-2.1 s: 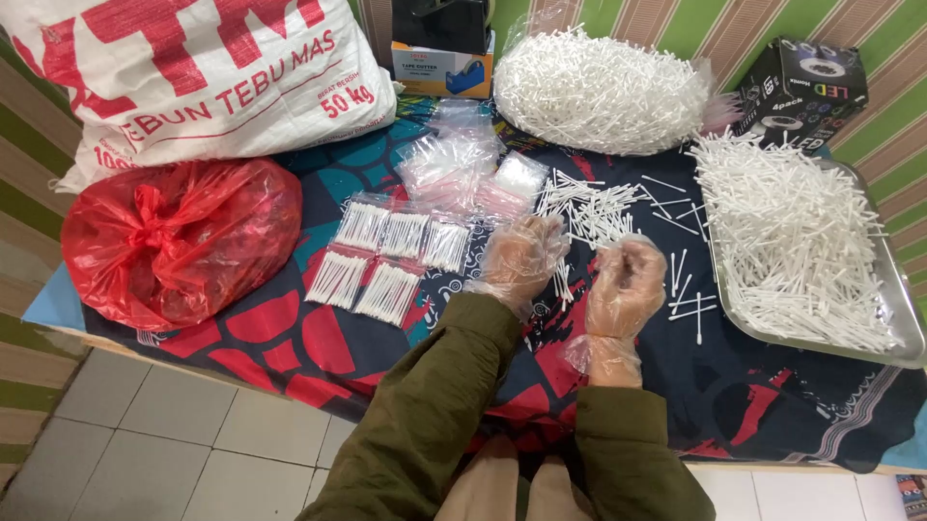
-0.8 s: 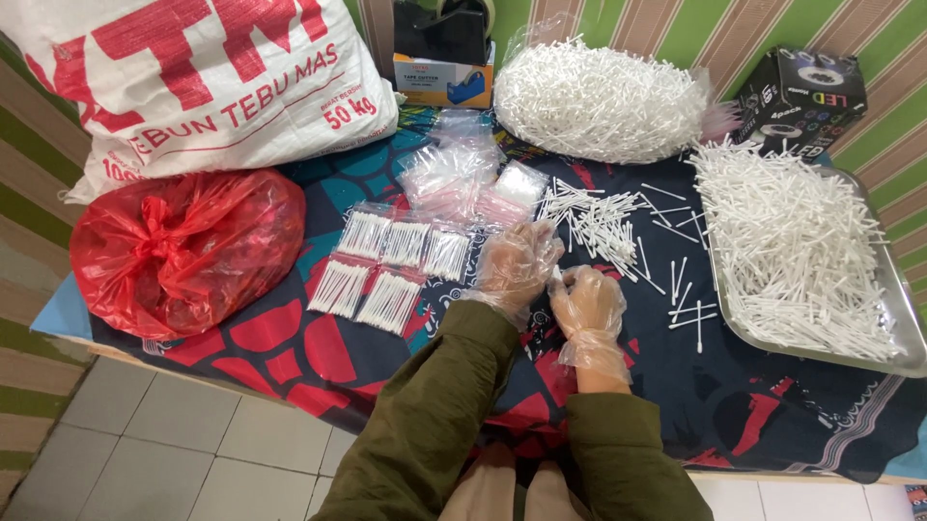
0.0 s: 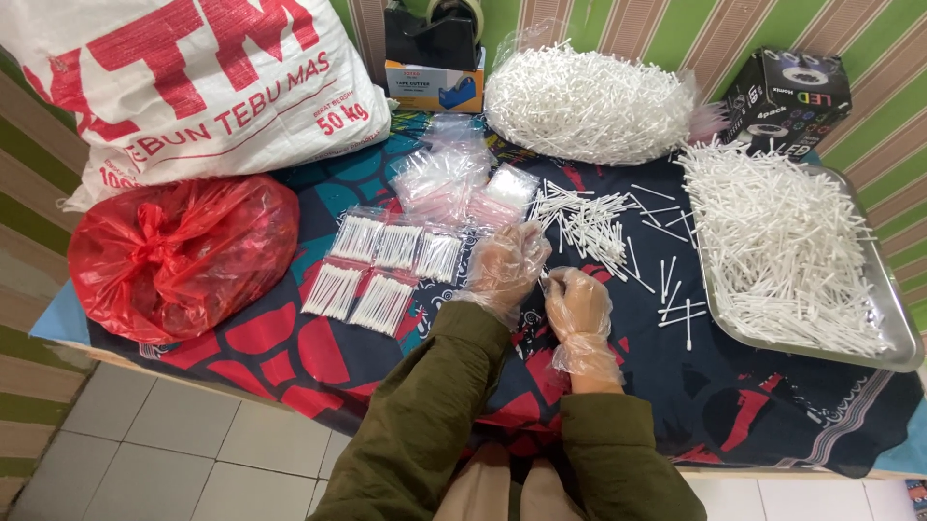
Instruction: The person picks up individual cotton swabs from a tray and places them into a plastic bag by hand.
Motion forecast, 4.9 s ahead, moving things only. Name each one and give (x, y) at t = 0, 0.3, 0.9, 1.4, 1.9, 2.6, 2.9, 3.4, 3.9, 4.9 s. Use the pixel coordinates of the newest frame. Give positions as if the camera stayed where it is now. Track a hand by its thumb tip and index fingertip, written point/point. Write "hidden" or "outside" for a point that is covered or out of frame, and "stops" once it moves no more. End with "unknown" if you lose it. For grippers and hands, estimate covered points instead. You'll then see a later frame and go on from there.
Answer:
left hand: (543, 241)/(533, 219) (544, 245)/(537, 236) (543, 243)/(537, 238) (550, 252)/(545, 239) (545, 243)/(535, 231) (543, 239)/(529, 226) (544, 242)/(535, 229) (553, 252)/(542, 240) (547, 241)/(538, 232) (545, 244)/(537, 241)
right hand: (554, 283)/(550, 278) (555, 284)/(550, 275) (575, 266)/(579, 245) (600, 256)/(604, 255) (576, 255)/(577, 241) (563, 267)/(565, 264) (588, 245)/(605, 250) (599, 246)/(612, 251) (557, 267)/(557, 260) (561, 265)/(562, 261)

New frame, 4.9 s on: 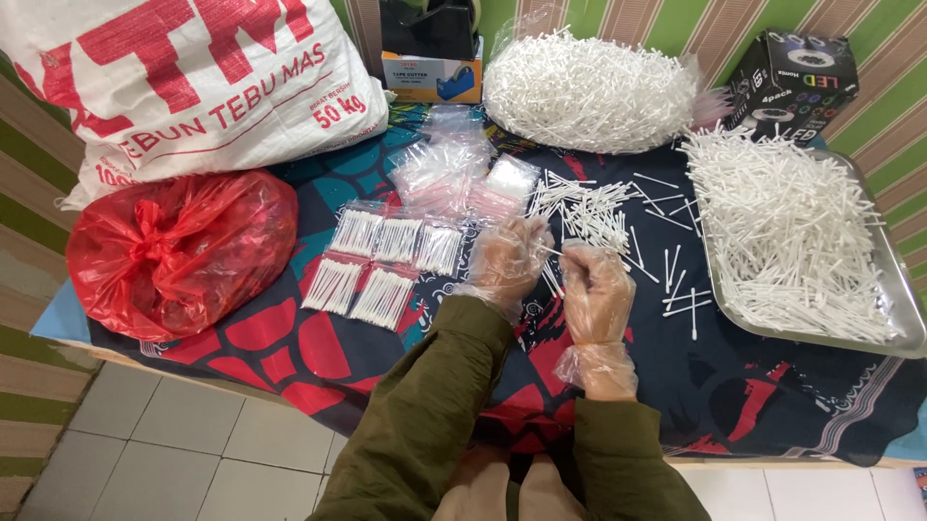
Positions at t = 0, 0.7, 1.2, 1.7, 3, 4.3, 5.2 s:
small clear zip bag of cotton swabs: (529, 247) (525, 242) (535, 227) (526, 232) (521, 237) (510, 233) (531, 244)
white cotton swab: hidden (547, 263) (561, 241) hidden hidden hidden hidden
white cotton swab: hidden hidden hidden hidden hidden (537, 262) (560, 237)
left hand: (546, 235)/(539, 232) (537, 223)/(534, 218) (551, 215)/(545, 205) (543, 208)/(533, 204) (544, 224)/(526, 213) (533, 213)/(516, 204) (538, 233)/(537, 247)
right hand: (563, 255)/(563, 250) (547, 269)/(552, 265) (561, 253)/(563, 244) (580, 242)/(572, 228) (563, 254)/(563, 254) (536, 263)/(543, 260) (581, 225)/(595, 228)

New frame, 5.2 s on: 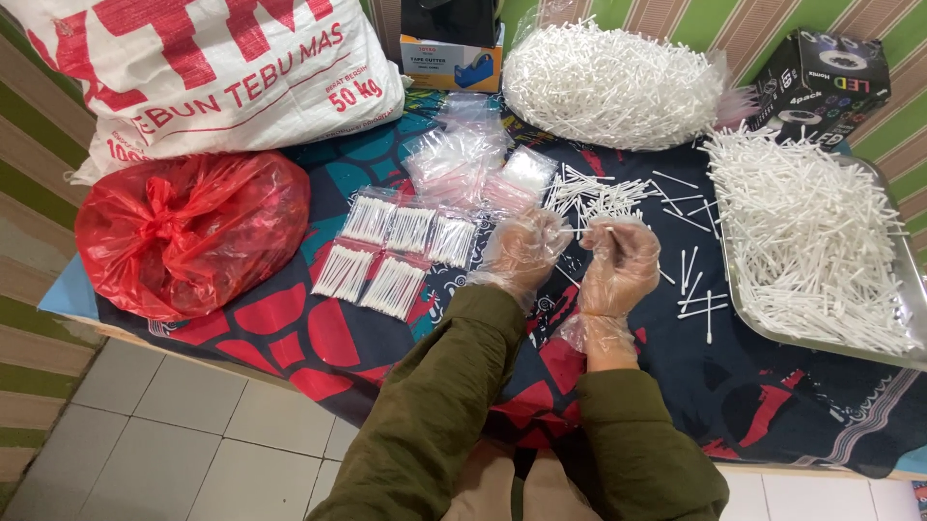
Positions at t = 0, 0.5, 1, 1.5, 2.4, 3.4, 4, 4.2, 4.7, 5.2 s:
small clear zip bag of cotton swabs: (545, 237) (546, 238) (525, 222) (538, 231) (550, 232) (569, 228) (573, 232) (572, 233) (571, 240) (572, 248)
white cotton swab: (578, 232) (559, 232) hidden hidden hidden hidden hidden hidden hidden hidden
white cotton swab: hidden hidden (551, 258) (579, 232) hidden hidden hidden hidden hidden hidden
left hand: (552, 226)/(551, 241) (550, 223)/(541, 224) (543, 207)/(526, 201) (559, 217)/(545, 213) (566, 235)/(575, 222) (571, 230)/(560, 231) (584, 231)/(582, 236) (585, 236)/(577, 235) (576, 236)/(571, 238) (595, 232)/(591, 231)
right hand: (600, 221)/(615, 223) (558, 229)/(564, 230) (552, 261)/(552, 258) (610, 224)/(623, 225) (554, 254)/(552, 222) (567, 237)/(578, 233) (574, 233)/(579, 228) (579, 236)/(587, 235) (578, 230)/(587, 224) (568, 231)/(578, 224)

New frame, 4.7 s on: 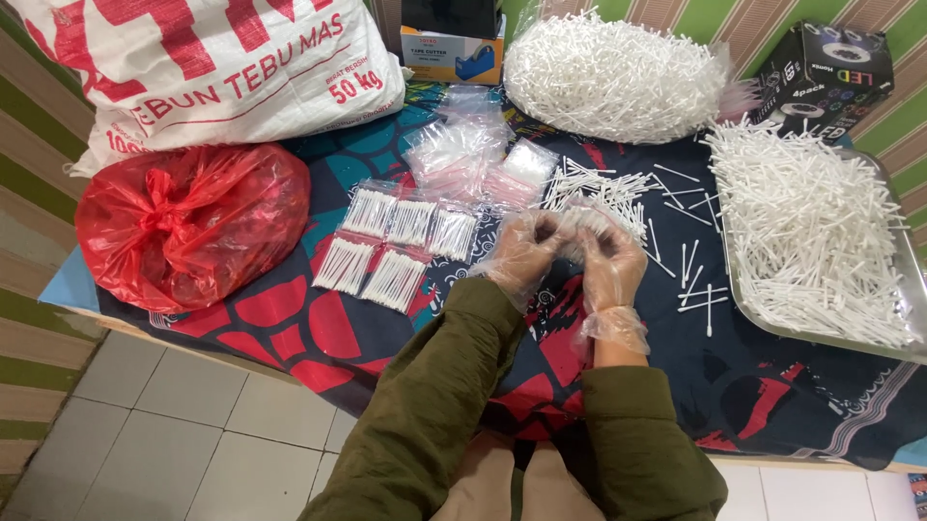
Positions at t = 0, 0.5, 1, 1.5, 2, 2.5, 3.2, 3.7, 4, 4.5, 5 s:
small clear zip bag of cotton swabs: (572, 234) (573, 242) (567, 249) (565, 252) (564, 250) (562, 246) (561, 245) (570, 248) (564, 242) stops
left hand: (578, 230)/(572, 232) (597, 226)/(592, 225) (593, 219)/(590, 220) (591, 225)/(586, 223) (579, 219)/(580, 226) (575, 211)/(572, 212) (573, 212)/(571, 217) (590, 226)/(588, 226) (578, 217)/(572, 233) (580, 215)/(570, 232) (584, 225)/(584, 224)
right hand: (579, 224)/(589, 218) (570, 225)/(580, 218) (563, 227)/(579, 216) (568, 224)/(580, 220) (571, 227)/(581, 223) (573, 220)/(585, 218) (578, 221)/(589, 218) (584, 223)/(592, 225) (569, 225)/(577, 224) stops

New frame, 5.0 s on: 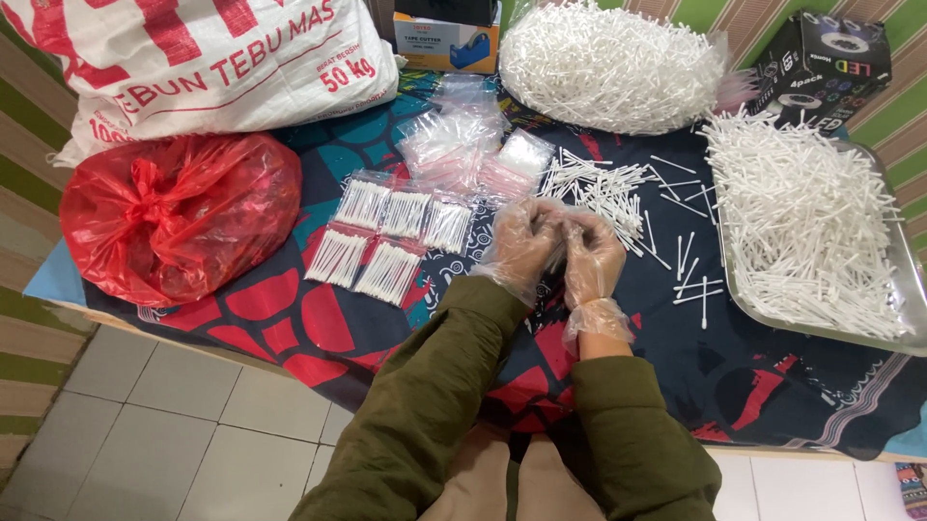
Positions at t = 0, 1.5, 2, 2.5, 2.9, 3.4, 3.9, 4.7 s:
small clear zip bag of cotton swabs: (559, 236) (534, 221) (441, 266) (416, 272) (422, 270) (418, 259) (419, 257) (439, 252)
left hand: (581, 216)/(581, 215) (523, 229)/(522, 236) (444, 276)/(430, 267) (402, 285)/(369, 255) (403, 304)/(378, 260) (410, 279)/(382, 243) (412, 280)/(378, 243) (602, 230)/(572, 158)
right hand: (563, 217)/(568, 216) (531, 235)/(550, 224) (441, 277)/(470, 233) (413, 299)/(426, 251) (401, 311)/(408, 248) (411, 288)/(402, 239) (417, 286)/(403, 235) (591, 200)/(615, 179)

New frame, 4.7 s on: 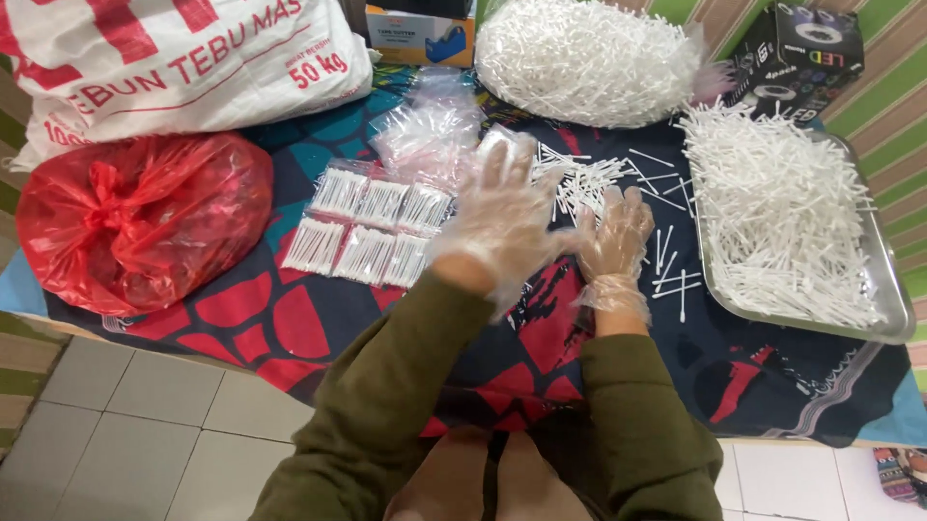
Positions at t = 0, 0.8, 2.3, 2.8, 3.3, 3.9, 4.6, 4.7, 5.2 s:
small pile of loose cotton swabs: (582, 182) (588, 195) stops
white cotton swab: hidden hidden hidden (559, 248) (561, 232) (566, 219) hidden hidden hidden
left hand: (589, 242)/(561, 170) (579, 204)/(575, 199) (532, 230)/(524, 233) (526, 244)/(521, 244) (551, 235)/(541, 237) (547, 227)/(544, 231) (535, 215)/(530, 217) (536, 218)/(534, 220) (551, 216)/(549, 215)
right hand: (583, 209)/(607, 188) (558, 243)/(580, 206) (575, 237)/(573, 222) (560, 250)/(569, 224) (569, 230)/(570, 221) (593, 214)/(593, 218) (564, 223)/(557, 214) (585, 211)/(578, 206) (552, 239)/(542, 232)

